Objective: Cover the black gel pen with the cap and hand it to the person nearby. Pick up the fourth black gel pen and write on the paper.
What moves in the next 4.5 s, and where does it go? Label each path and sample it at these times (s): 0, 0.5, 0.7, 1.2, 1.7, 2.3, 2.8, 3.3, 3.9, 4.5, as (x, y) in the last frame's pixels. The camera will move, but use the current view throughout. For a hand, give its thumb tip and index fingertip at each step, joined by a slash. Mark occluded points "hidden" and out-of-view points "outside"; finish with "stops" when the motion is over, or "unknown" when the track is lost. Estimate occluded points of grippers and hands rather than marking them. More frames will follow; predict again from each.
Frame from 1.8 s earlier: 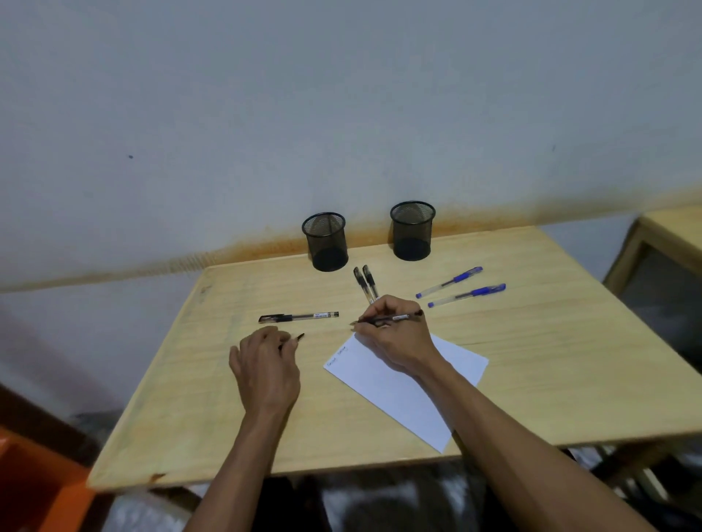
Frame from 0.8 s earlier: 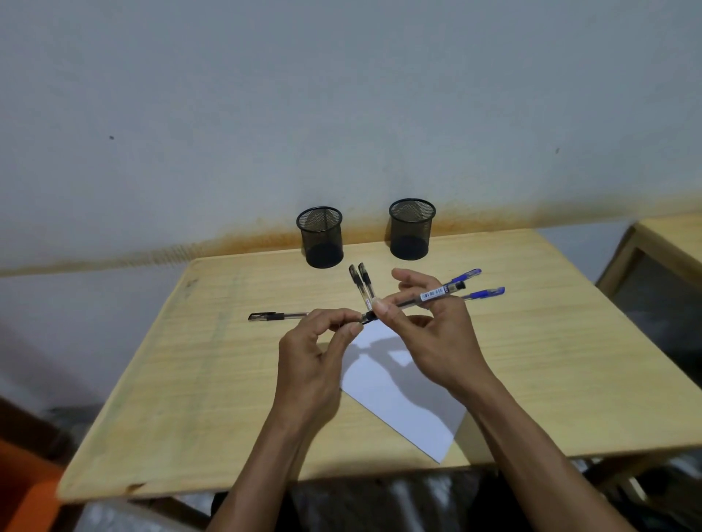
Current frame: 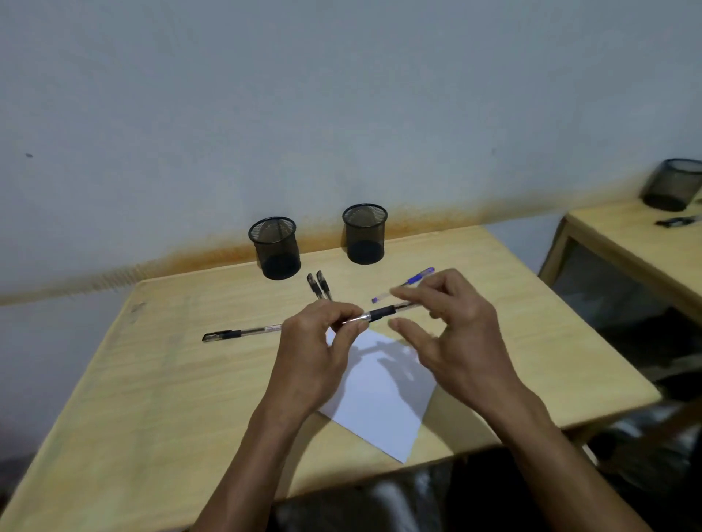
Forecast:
black gel pen: (393, 310) (543, 332) (673, 356) outside hidden hidden hidden hidden hidden hidden
black pen cap: (355, 320) (526, 319) (677, 320) outside hidden hidden hidden hidden hidden hidden
black gel pen: (246, 332) (246, 332) (246, 332) (246, 332) (246, 332) (246, 332) (246, 332) (246, 332) (249, 332) (306, 325)
black pen cap: (214, 337) (214, 337) (214, 337) (214, 337) (214, 337) (214, 337) (214, 337) (214, 337) (214, 337) (263, 339)
left hand: (359, 321)/(363, 315) (531, 320)/(513, 301) (584, 333)/(553, 303) (645, 382)/(594, 333) (641, 385)/(594, 336) (629, 374)/(593, 342) (471, 330)/(461, 305) (274, 360)/(254, 343) (258, 373)/(238, 354) (257, 347)/(255, 329)
right hand: (396, 322)/(397, 289) (533, 338)/(545, 331) (657, 336)/(679, 323) outside outside outside (540, 325)/(544, 307) (325, 320)/(325, 305) (256, 322)/(267, 323) (312, 319)/(311, 322)

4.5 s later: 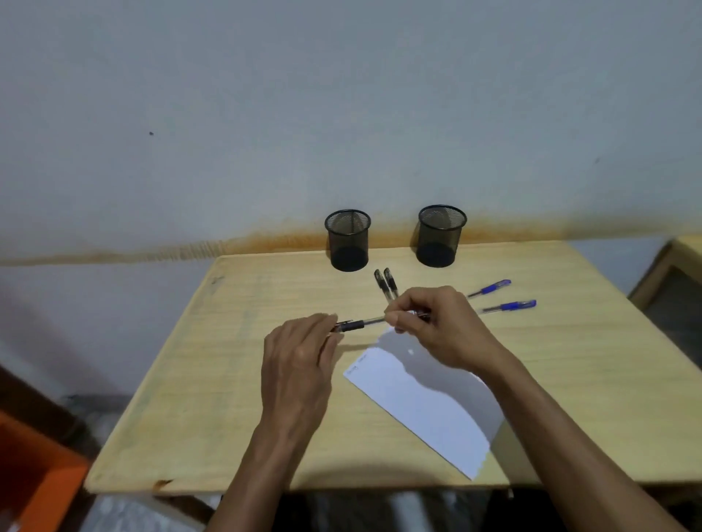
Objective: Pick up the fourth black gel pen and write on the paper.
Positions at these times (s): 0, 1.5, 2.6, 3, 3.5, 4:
black gel pen: (378, 320) (452, 318) (419, 338) stops
black pen cap: (336, 327) (330, 320) (322, 323) stops
left hand: (332, 334)/(331, 317) (326, 310)/(320, 322) (386, 390)/(371, 344) (385, 392)/(368, 351) stops
right hand: (389, 315)/(387, 318) (434, 316)/(432, 320) (384, 356)/(392, 353) stops

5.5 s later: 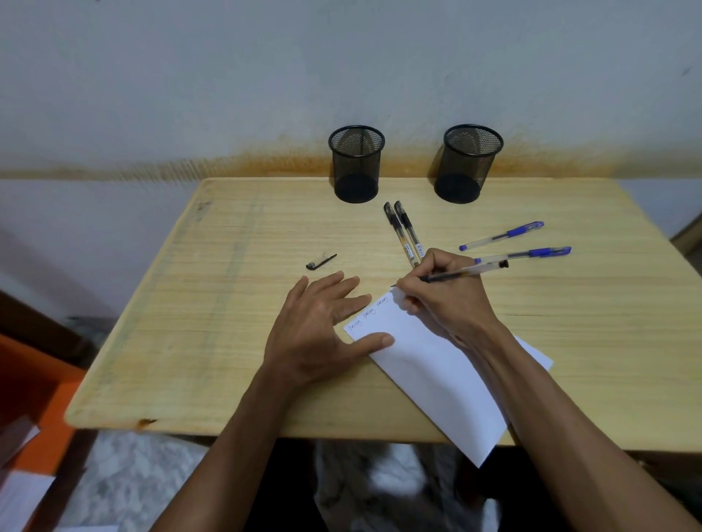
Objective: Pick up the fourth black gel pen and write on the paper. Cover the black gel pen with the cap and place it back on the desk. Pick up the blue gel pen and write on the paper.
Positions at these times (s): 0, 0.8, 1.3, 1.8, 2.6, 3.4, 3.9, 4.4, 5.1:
black gel pen: (453, 273) (444, 278) (488, 264) (484, 277) (428, 280) (431, 230) (427, 234) stops
black pen cap: (321, 262) (331, 262) (391, 285) (398, 290) (371, 272) (424, 210) stops
blue gel pen: (523, 255) (523, 255) (523, 255) (523, 255) (523, 255) (523, 255) (523, 255) (526, 254) (530, 236)
blue pen cap: (559, 251) (559, 251) (559, 251) (559, 251) (559, 251) (559, 251) hidden hidden (498, 280)
left hand: (391, 338)/(370, 292) (326, 265)/(325, 279) (381, 289)/(391, 285) (389, 293)/(402, 289) (379, 274)/(386, 273) (345, 270)/(323, 249) (345, 272)/(322, 251) (346, 275)/(323, 254) (383, 271)/(371, 246)
right hand: (401, 290)/(414, 289) (396, 284)/(412, 283) (437, 263)/(446, 265) (436, 274)/(440, 279) (440, 285)/(441, 276) (441, 233)/(452, 234) (498, 231)/(500, 233) (522, 249)/(520, 246) (505, 241)/(507, 236)

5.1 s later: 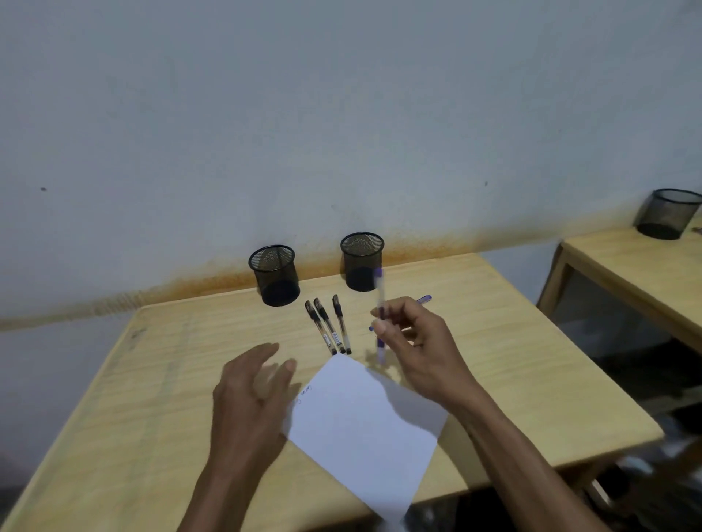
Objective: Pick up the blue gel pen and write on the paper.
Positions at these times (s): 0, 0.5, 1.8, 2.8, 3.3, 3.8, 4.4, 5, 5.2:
blue gel pen: (381, 318) (360, 335) (371, 350) (347, 367) (348, 369) (348, 370) (353, 366) stops
blue pen cap: (381, 353) (313, 361) (269, 357) (259, 362) stops
left hand: (292, 365)/(281, 345) (315, 366)/(320, 353) (255, 348)/(252, 356) (309, 418)/(305, 380) (308, 420)/(301, 394) stops
right hand: (376, 322)/(375, 319) (338, 341)/(335, 343) (354, 356)/(351, 360) (319, 389)/(327, 383) (324, 393)/(332, 386) (322, 392)/(332, 386) (323, 388)/(334, 382) stops

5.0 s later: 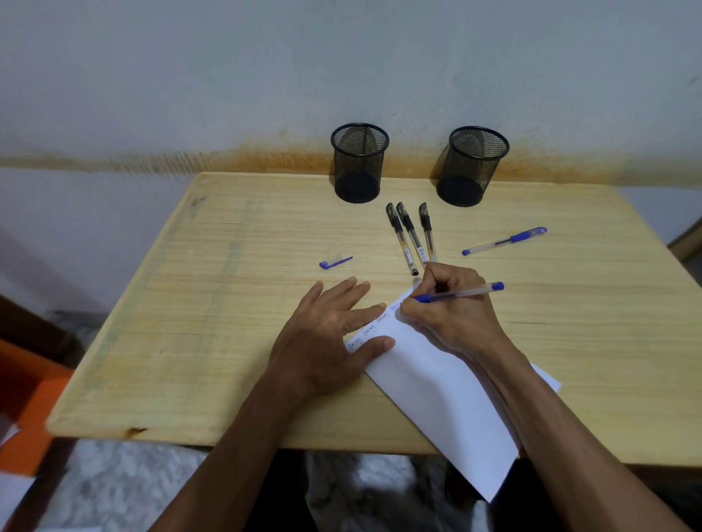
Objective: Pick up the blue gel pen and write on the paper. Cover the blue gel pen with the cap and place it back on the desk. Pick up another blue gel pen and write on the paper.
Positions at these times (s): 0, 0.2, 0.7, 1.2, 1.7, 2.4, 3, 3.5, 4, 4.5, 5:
blue gel pen: (454, 294) (454, 293) (476, 282) (493, 298) (536, 307) outside (691, 344) (543, 305) (503, 259) (508, 250) (508, 250)
blue pen cap: (336, 262) (336, 262) (336, 262) (336, 264) (345, 263) (414, 301) (425, 300) (409, 268) (452, 238) (463, 229) (463, 229)
left hand: (387, 339)/(377, 305) (387, 338)/(377, 305) (388, 338)/(378, 303) (335, 274)/(328, 262) (337, 265)/(341, 264) (405, 305)/(419, 301) (427, 302)/(438, 297) (416, 269)/(419, 258) (387, 286)/(355, 270) stops
right hand: (404, 309)/(422, 305) (407, 307)/(423, 304) (417, 293)/(438, 289) (412, 292)/(427, 293) (424, 287)/(427, 276) (477, 286)/(483, 286) (459, 290)/(458, 293) (460, 293)/(466, 289) (474, 261)/(475, 265) (490, 241)/(494, 243) (511, 235)/(507, 231)

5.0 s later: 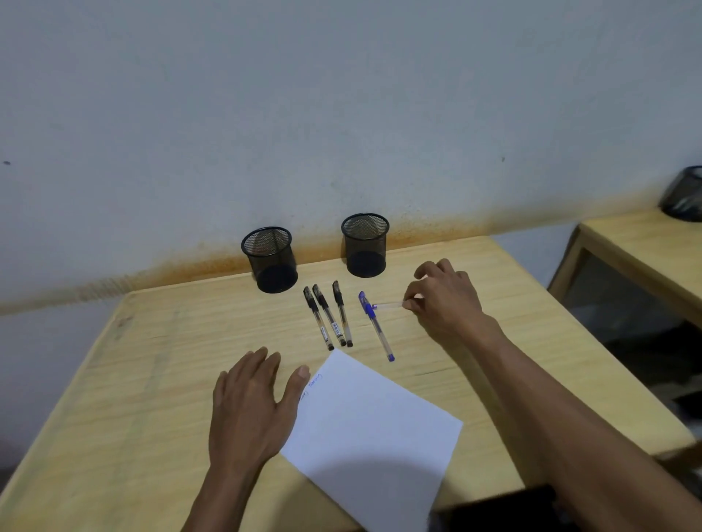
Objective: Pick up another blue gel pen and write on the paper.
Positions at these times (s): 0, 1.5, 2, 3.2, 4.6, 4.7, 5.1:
blue gel pen: (407, 304) (345, 339) (381, 305) (385, 337) (371, 364) stops
blue pen cap: hidden (301, 371) (284, 363) (258, 345) stops
left hand: (300, 371)/(276, 360) (302, 371)/(310, 381) (271, 366)/(282, 378) (309, 384)/(302, 357) (315, 410)/(312, 385) stops
right hand: (406, 296)/(405, 293) (323, 344)/(318, 347) (361, 306)/(356, 314) (352, 348)/(359, 350) (334, 382)/(345, 379) stops

